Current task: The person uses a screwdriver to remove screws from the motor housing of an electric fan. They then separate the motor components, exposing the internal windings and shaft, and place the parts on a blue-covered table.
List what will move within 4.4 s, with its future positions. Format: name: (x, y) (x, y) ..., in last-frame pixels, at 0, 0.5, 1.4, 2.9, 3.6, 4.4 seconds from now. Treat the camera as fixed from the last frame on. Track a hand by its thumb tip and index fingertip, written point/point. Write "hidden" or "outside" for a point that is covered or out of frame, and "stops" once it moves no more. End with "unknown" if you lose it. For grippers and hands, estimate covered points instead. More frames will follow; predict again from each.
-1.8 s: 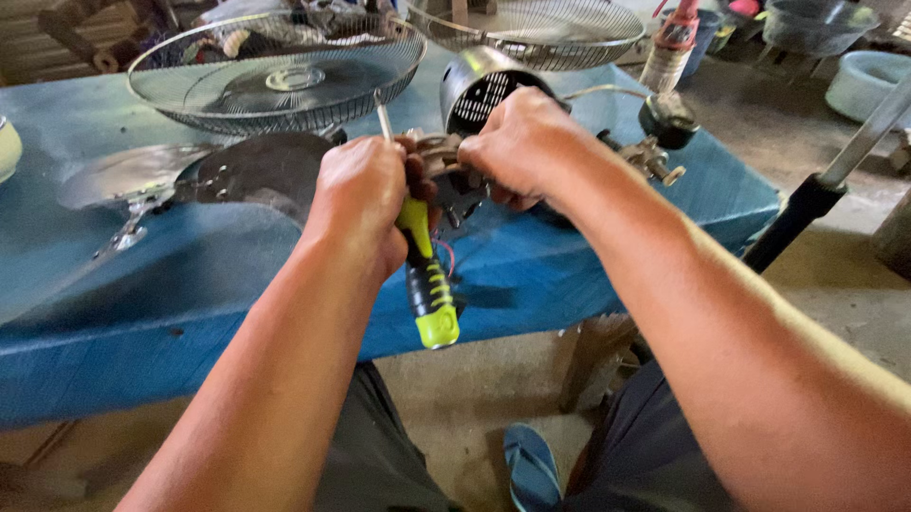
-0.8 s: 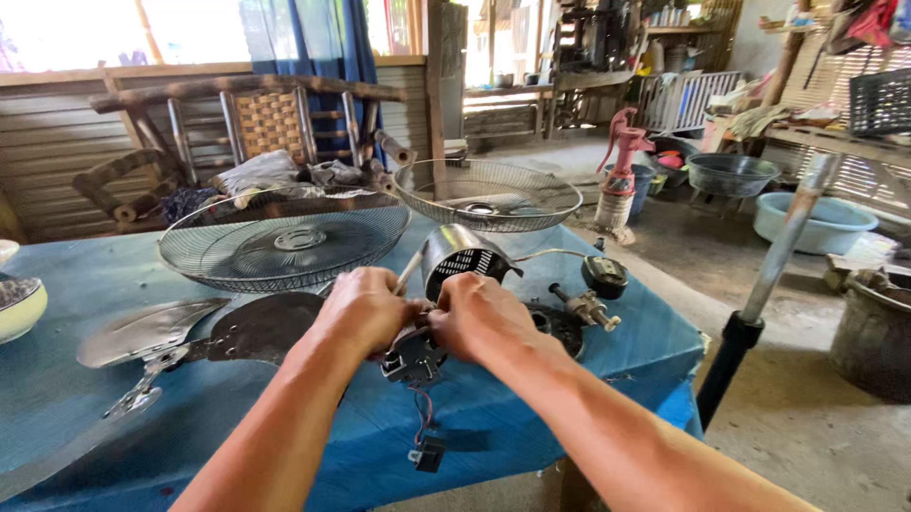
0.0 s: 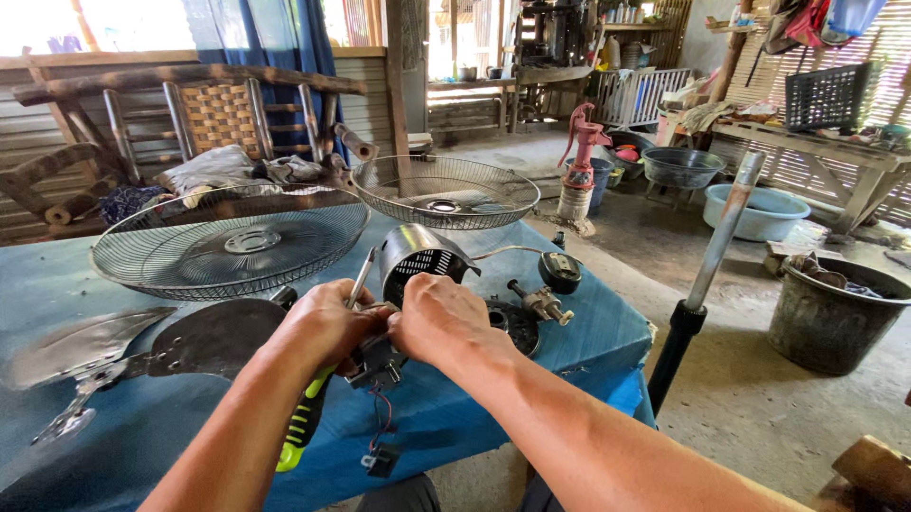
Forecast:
green and black screwdriver: (320, 377) (323, 374) (309, 365) (473, 408) (444, 420) (459, 414)
left hand: (390, 312)/(373, 318) (385, 305)/(370, 309) (381, 305)/(369, 293) (383, 328)/(403, 320) (389, 335)/(408, 321) (388, 334)/(405, 323)
right hand: (390, 318)/(421, 306) (402, 317)/(412, 311) (394, 312)/(401, 312) (512, 419)/(507, 478) (473, 433)/(460, 481) (443, 409)/(436, 428)

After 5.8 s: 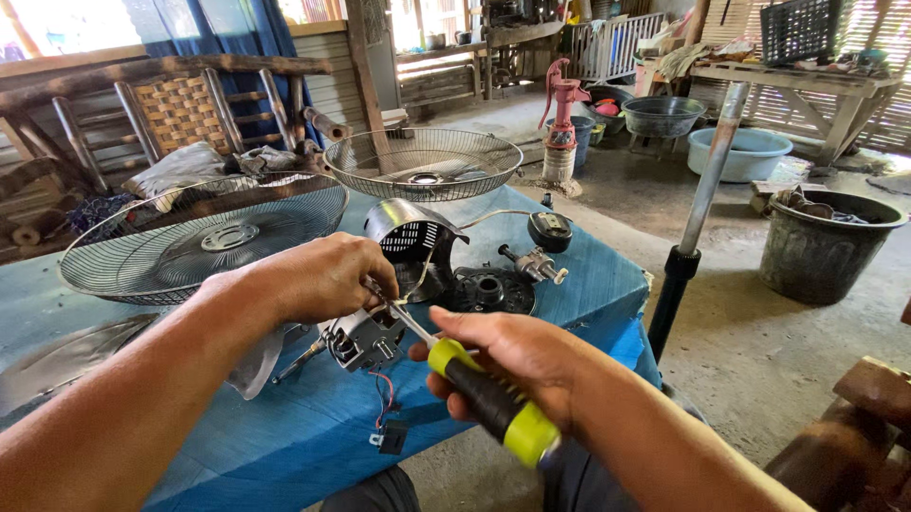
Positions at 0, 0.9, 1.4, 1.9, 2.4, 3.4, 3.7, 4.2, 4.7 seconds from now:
green and black screwdriver: (458, 367) (460, 383) (467, 361) (458, 378) (510, 377) (529, 415) (528, 416) (532, 426) (537, 433)
long metal screw: hidden hidden hidden hidden hidden hidden hidden (250, 378) (191, 434)
left hand: (372, 308)/(392, 302) (375, 313)/(391, 303) (375, 312)/(390, 301) (373, 311)/(390, 299) (378, 308)/(390, 305) (388, 317)/(411, 314) (400, 320)/(427, 307) (246, 355)/(268, 362) (182, 442)/(183, 413)
right hand: (435, 316)/(415, 357) (416, 339)/(427, 359) (416, 312)/(407, 340) (392, 324)/(417, 340) (436, 310)/(456, 340) (467, 342)/(482, 370) (468, 341)/(484, 368) (474, 354)/(487, 379) (483, 359)/(496, 386)

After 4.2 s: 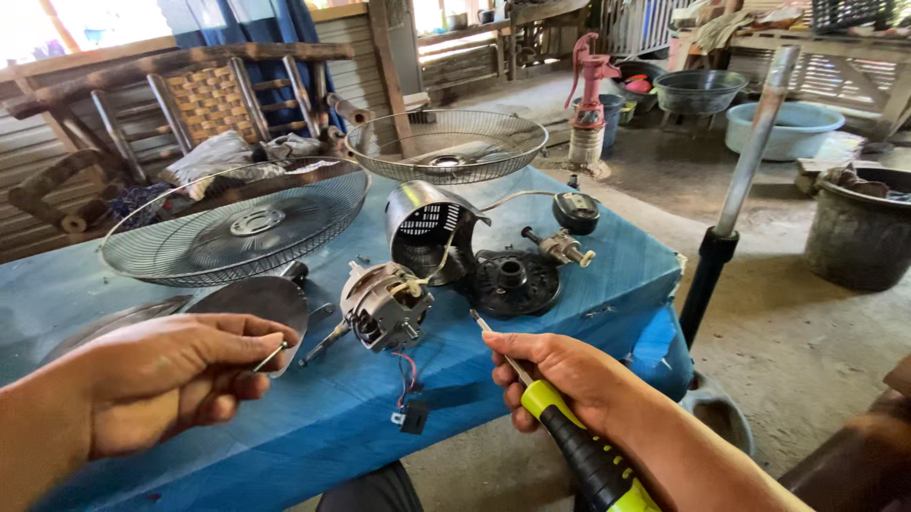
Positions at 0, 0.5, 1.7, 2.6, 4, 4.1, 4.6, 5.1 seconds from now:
green and black screwdriver: (548, 407) (553, 414) (532, 479) (551, 497) (458, 381) stops
long metal screw: (269, 357) (217, 411) hidden hidden (241, 401) (241, 401) (241, 401) hidden
left hand: (266, 336)/(288, 344) (210, 419)/(210, 392) (376, 366)/(307, 266) (387, 345)/(346, 265) (387, 350)/(367, 271) (382, 341)/(379, 279) (404, 248)/(398, 295) (405, 258)/(407, 309)
right hand: (489, 335)/(503, 360) (498, 340)/(511, 367) (505, 417)/(513, 451) (551, 498)/(565, 488) (462, 395)/(454, 367) (462, 389)/(453, 362) stops

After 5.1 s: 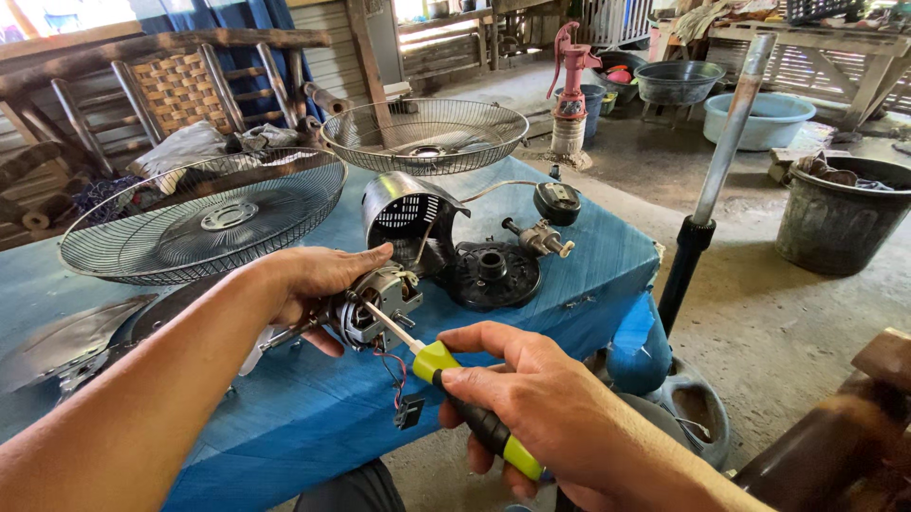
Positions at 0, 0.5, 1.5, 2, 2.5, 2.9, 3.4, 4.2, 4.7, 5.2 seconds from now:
green and black screwdriver: (440, 368) (434, 372) (430, 365) (426, 363) (421, 352) (426, 328) (450, 345) (411, 393) (392, 408) (392, 409)
left hand: (389, 248)/(392, 300) (391, 255)/(389, 303) (393, 248)/(380, 291) (388, 249)/(381, 289) (386, 248)/(382, 280) (389, 247)/(387, 295) (384, 247)/(388, 293) (376, 241)/(370, 294) (314, 312)/(321, 320) (364, 343)/(379, 350)
right hand: (448, 381)/(438, 358) (442, 383)/(433, 361) (458, 356)/(430, 418) (447, 361)/(420, 351) (438, 358)/(417, 334) (437, 354)/(426, 314) (459, 359)/(479, 370) (395, 375)/(389, 396) (395, 392)/(377, 399) (416, 381)/(409, 409)

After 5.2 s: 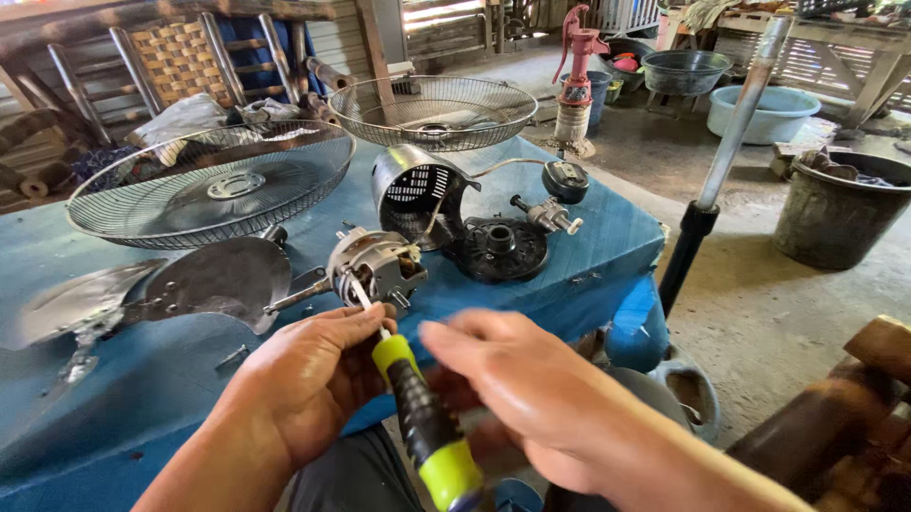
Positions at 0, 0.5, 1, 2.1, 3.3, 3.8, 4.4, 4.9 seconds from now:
green and black screwdriver: (401, 370) (399, 369) (394, 370) (405, 364) (405, 343) (361, 354) (352, 354) (360, 352)
left hand: (374, 308)/(388, 315) (378, 304)/(397, 314) (371, 303)/(387, 313) (351, 313)/(371, 325) (365, 267)/(367, 285) (354, 271)/(362, 287) (356, 266)/(367, 279) (361, 271)/(362, 275)
right hand: (428, 340)/(419, 369) (421, 375)/(414, 419) (414, 390)/(404, 408) (431, 355)/(396, 396) (405, 331)/(392, 364) (359, 363)/(358, 374) (364, 361)/(348, 367) (373, 332)/(343, 361)

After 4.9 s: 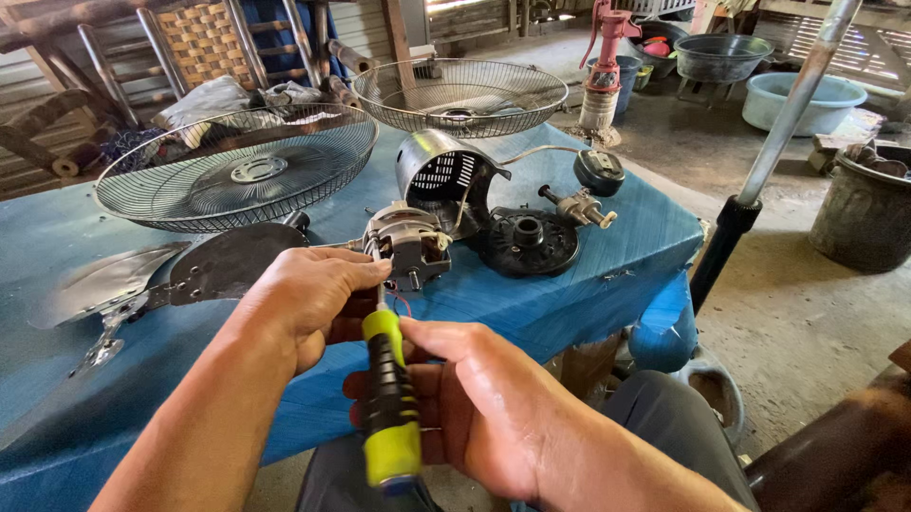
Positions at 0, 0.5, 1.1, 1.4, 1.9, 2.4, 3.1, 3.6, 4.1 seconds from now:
green and black screwdriver: (384, 346) (397, 346) (445, 338) (450, 340) (446, 353) (447, 354) (454, 359) stops
left hand: (386, 262)/(387, 266) (379, 248)/(386, 267) (373, 248)/(364, 256) (370, 244)/(365, 257) (360, 247)/(358, 250) (367, 246)/(360, 246) stops
right hand: (400, 327)/(369, 355) (385, 353)/(387, 373) (429, 344)/(421, 352) (430, 350)/(415, 355) (425, 364)/(426, 372) (427, 363)/(429, 374) (437, 370)/(437, 381) (442, 369)/(445, 382) (442, 369)/(446, 381)

